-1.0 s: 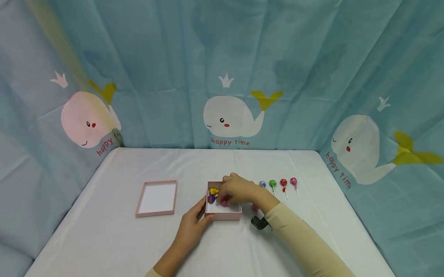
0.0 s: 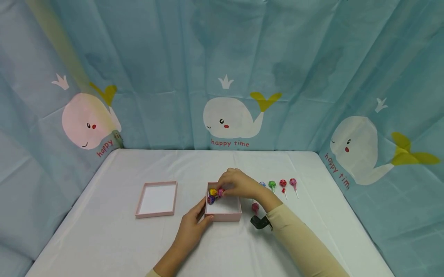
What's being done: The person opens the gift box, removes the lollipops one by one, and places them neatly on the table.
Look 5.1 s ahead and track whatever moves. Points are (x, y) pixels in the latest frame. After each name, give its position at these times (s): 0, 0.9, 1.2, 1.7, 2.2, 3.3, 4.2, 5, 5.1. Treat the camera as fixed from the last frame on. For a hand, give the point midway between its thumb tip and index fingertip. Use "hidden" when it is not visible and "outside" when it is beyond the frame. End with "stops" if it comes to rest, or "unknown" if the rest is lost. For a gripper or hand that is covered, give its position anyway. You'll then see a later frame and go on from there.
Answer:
pink lollipop: (228, 196) (237, 179) (249, 182) (263, 189) (266, 194) (265, 203) (263, 204) (264, 207) (266, 207)
right hand: (214, 193) (232, 179) (245, 183) (259, 190) (262, 194) (261, 204) (261, 204) (262, 209) (263, 208)

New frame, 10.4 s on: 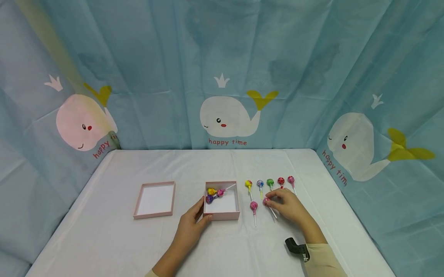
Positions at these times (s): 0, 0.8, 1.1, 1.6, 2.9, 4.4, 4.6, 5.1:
right hand: (263, 202) (260, 204) (260, 204) (260, 203) (235, 181) (213, 195) stops

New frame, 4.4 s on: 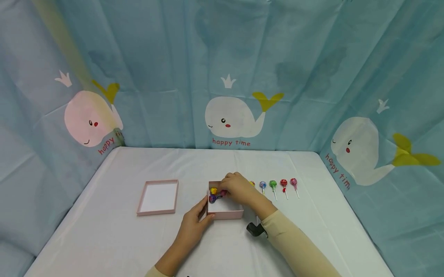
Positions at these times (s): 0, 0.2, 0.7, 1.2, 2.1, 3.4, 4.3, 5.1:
pink lollipop: (223, 193) (224, 193) (224, 193) (224, 194) (235, 182) (280, 194) (280, 203) (279, 203)
right hand: (216, 195) (216, 195) (216, 195) (215, 195) (228, 183) (276, 195) (277, 204) (278, 199)

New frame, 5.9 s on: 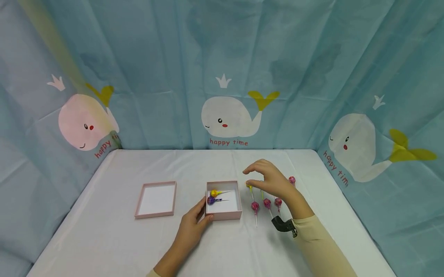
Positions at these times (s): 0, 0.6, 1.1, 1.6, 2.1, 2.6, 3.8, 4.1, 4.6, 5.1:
purple lollipop: (212, 200) (212, 200) (212, 200) (211, 203) (211, 205) (212, 197) (247, 181) (260, 184) (279, 187) (288, 189)
right hand: (241, 181) (212, 188) (206, 197) (206, 204) (204, 208) (206, 199) (242, 182) (256, 186) (276, 189) (286, 189)

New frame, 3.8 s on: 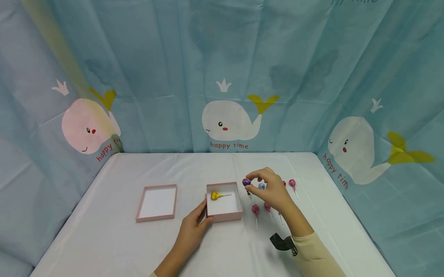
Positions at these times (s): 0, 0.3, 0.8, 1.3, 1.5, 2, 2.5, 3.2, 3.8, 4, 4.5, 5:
purple lollipop: (247, 182) (261, 185) (279, 189) (288, 191) (290, 193) (289, 200) (290, 204) stops
right hand: (242, 184) (257, 188) (276, 191) (286, 191) (287, 194) (286, 201) (286, 204) (287, 203) (284, 190) (276, 187) (251, 182) (231, 182)

